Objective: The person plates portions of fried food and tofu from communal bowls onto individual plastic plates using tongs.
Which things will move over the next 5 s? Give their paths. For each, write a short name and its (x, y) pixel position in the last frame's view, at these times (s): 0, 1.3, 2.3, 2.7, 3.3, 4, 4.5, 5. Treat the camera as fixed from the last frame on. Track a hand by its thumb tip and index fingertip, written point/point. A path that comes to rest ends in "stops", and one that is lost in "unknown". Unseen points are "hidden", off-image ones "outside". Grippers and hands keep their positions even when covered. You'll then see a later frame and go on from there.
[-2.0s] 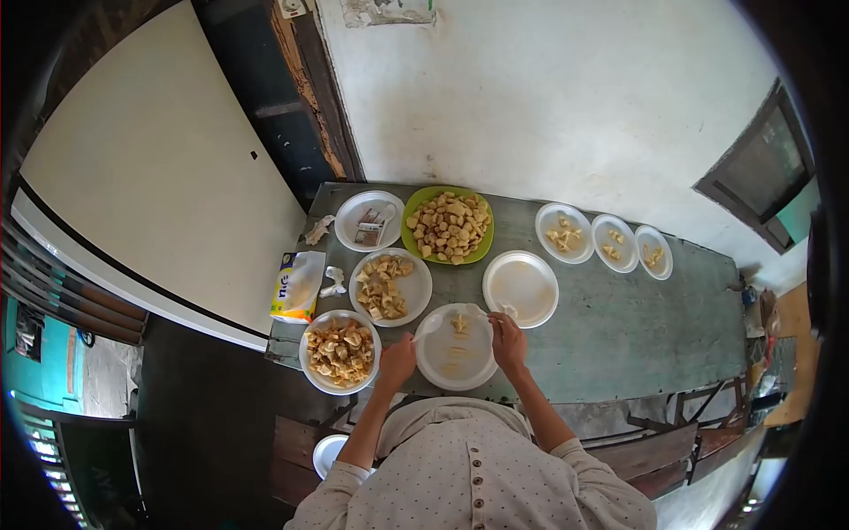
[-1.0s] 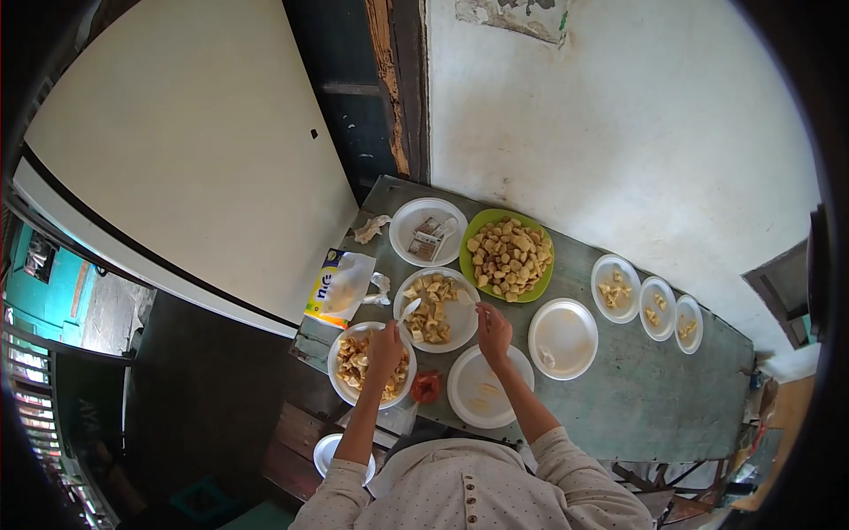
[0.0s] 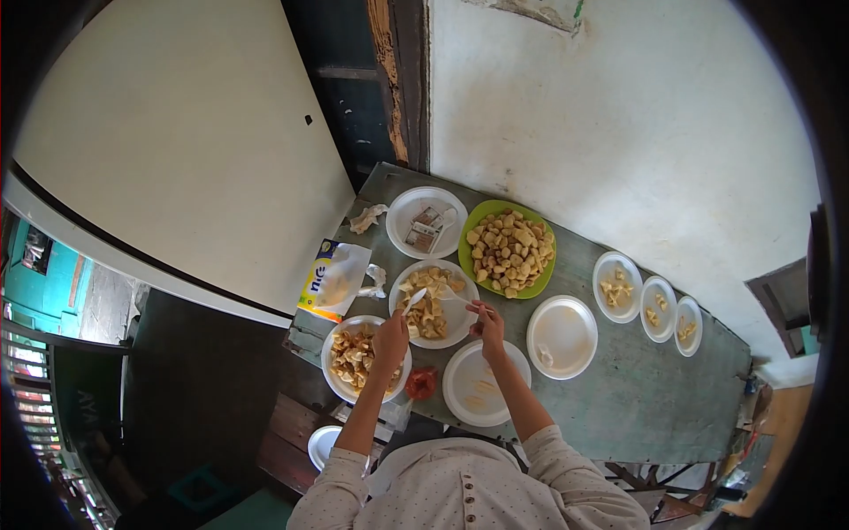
white plastic spoon: (414, 301) (470, 387) (471, 378) (458, 364) (404, 307) (407, 302) stops
white plastic spoon: (454, 298) (507, 390) (516, 391) (520, 381) (458, 300) (462, 303) (460, 287) (446, 291)
left hand: (404, 317)/(402, 316) (455, 397)/(451, 395) (458, 389)/(454, 386) (443, 377)/(441, 373) (396, 324)/(394, 325) (398, 321)/(396, 318) stops
right hand: (483, 303)/(474, 302) (529, 397)/(522, 393) (531, 400)/(525, 395) (536, 394)/(531, 388) (481, 305)/(475, 301) (481, 300)/(474, 299) (476, 295)/(473, 293) (471, 294)/(461, 293)

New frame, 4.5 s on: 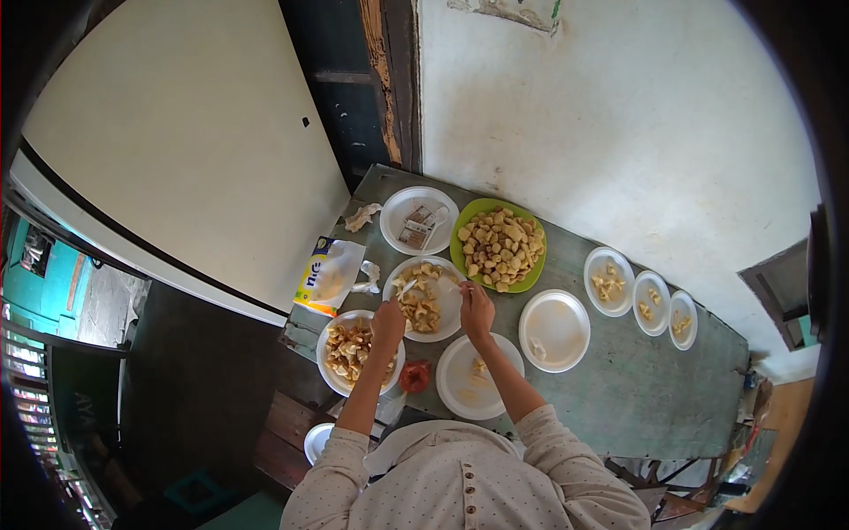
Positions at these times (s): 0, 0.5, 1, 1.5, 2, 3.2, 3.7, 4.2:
white plastic spoon: (451, 280) (439, 285) (443, 290) (433, 281) (439, 287) stops
right hand: (466, 287)/(464, 285) (462, 287)/(453, 287) (467, 287)/(459, 286) (451, 281)/(445, 277) (465, 288)/(455, 287) (466, 291)/(460, 288) (452, 301)/(449, 297) (461, 287)/(455, 287)

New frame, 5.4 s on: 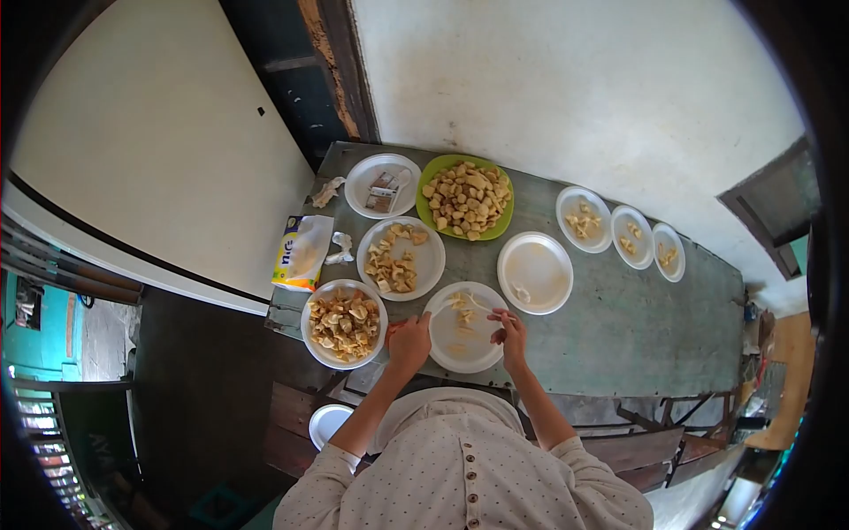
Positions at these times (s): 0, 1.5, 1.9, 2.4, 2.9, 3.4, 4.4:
white plastic spoon: (439, 309) hidden (437, 325) (443, 322) (444, 323) (404, 287) (366, 258)
white plastic spoon: (480, 306) (482, 340) (492, 321) (487, 319) (486, 316) (462, 267) (389, 235)
right hand: (506, 313)/(496, 311) (498, 350)/(493, 347) (507, 331)/(502, 330) (503, 328)/(498, 326) (503, 325)/(498, 324) (485, 278)/(480, 275) (409, 246)/(404, 243)

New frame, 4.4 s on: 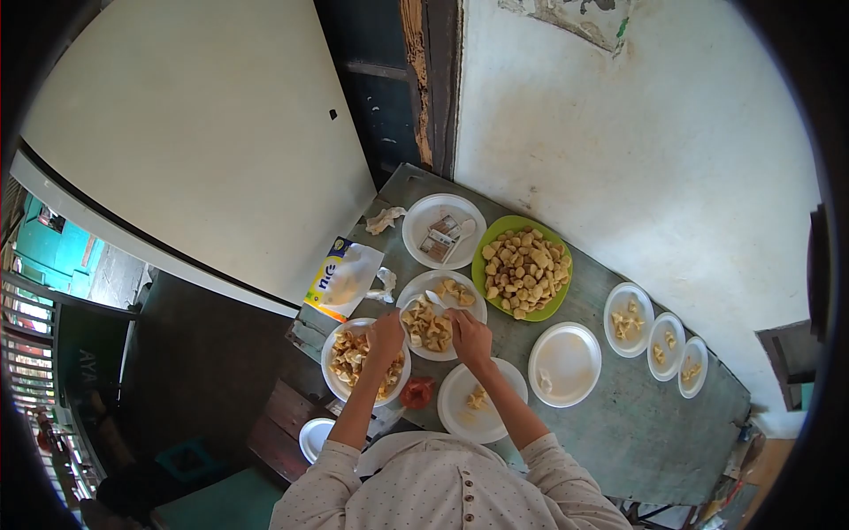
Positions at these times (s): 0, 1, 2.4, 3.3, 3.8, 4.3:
white plastic spoon: (407, 307) (423, 321) (443, 413) (446, 415) (446, 409) (414, 327)
white plastic spoon: (438, 301) (454, 311) (488, 416) (483, 430) (490, 425) (447, 314)
left hand: (397, 320)/(400, 314) (406, 343)/(406, 332) (422, 427)/(425, 422) (427, 427)/(428, 422) (425, 424)/(427, 418) (401, 350)/(404, 337)
right hand: (454, 319)/(450, 313) (475, 320)/(466, 315) (502, 436)/(497, 431) (495, 455)/(492, 449) (501, 450)/(497, 443) (492, 388)/(504, 373)

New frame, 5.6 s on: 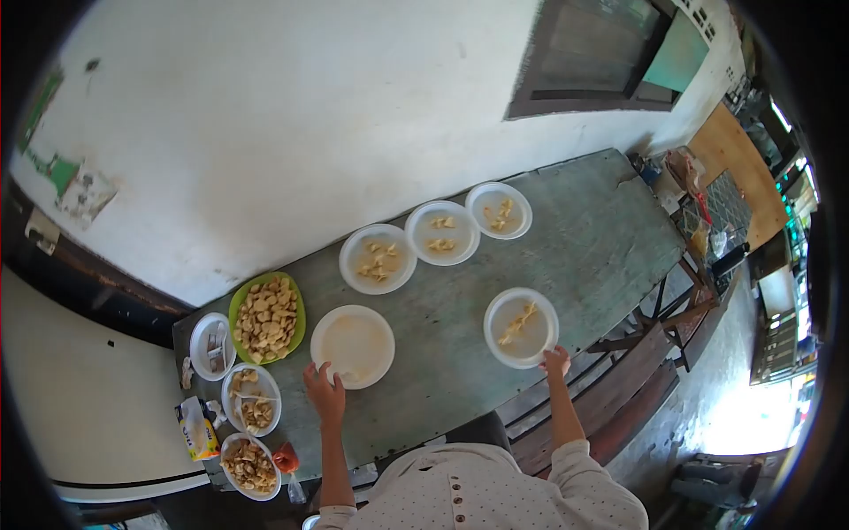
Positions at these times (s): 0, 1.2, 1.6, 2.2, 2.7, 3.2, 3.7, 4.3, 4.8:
white plate with a line of food: (520, 327) (546, 198) stops
empty white plate with sauce smears: (353, 347) (353, 347) (353, 347) (353, 347) (351, 347) (366, 387) stops
small crumpled white tissue: (346, 376) (346, 376) (346, 376) (346, 376) (347, 374) (370, 418) (372, 357) (342, 359) (330, 394)
left hand: (336, 376)/(327, 364) (420, 318)/(412, 306) (492, 320)/(480, 303) (554, 428)/(562, 410) (412, 506)/(403, 491) (343, 429)/(326, 418) (333, 408)/(321, 395) stops
right hand: (546, 352)/(553, 347) (557, 220)/(564, 221) (528, 264)/(525, 260) (419, 344)/(413, 335) (345, 378)/(340, 373) (371, 421)/(368, 420) (371, 364)/(370, 360) (341, 363)/(338, 360) (333, 393)/(325, 390)

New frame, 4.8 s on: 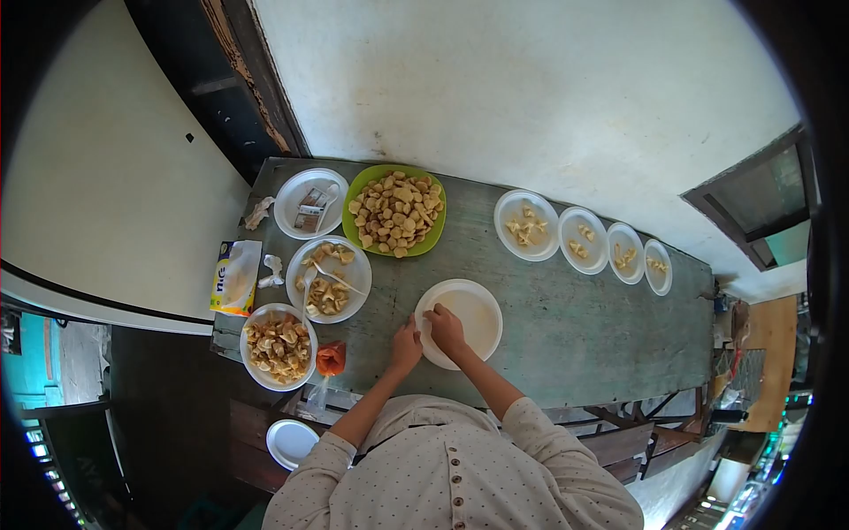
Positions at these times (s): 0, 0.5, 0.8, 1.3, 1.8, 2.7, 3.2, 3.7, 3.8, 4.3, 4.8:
empty white plate with sauce smears: (459, 323) (460, 327) (460, 327) (460, 327) (466, 350) stops
small crumpled white tissue: (426, 319) (444, 347) (449, 298) (427, 332) (492, 331) (449, 321) (446, 343) (496, 329) (493, 325) (455, 316) (442, 370)
left hand: (417, 333)/(412, 314) (417, 335)/(413, 317) (418, 329)/(414, 311) (417, 330)/(414, 310) (424, 360)/(415, 346) (433, 342)/(430, 322) stops
right hand: (434, 320)/(427, 313) (449, 346)/(444, 346) (447, 302)/(445, 298) (434, 335)/(427, 333) (492, 333)/(488, 330) (453, 323)/(450, 317) (452, 347)/(445, 342) (496, 333)/(494, 327) (494, 328)/(492, 321) (462, 321)/(455, 314) (453, 374)/(443, 371)

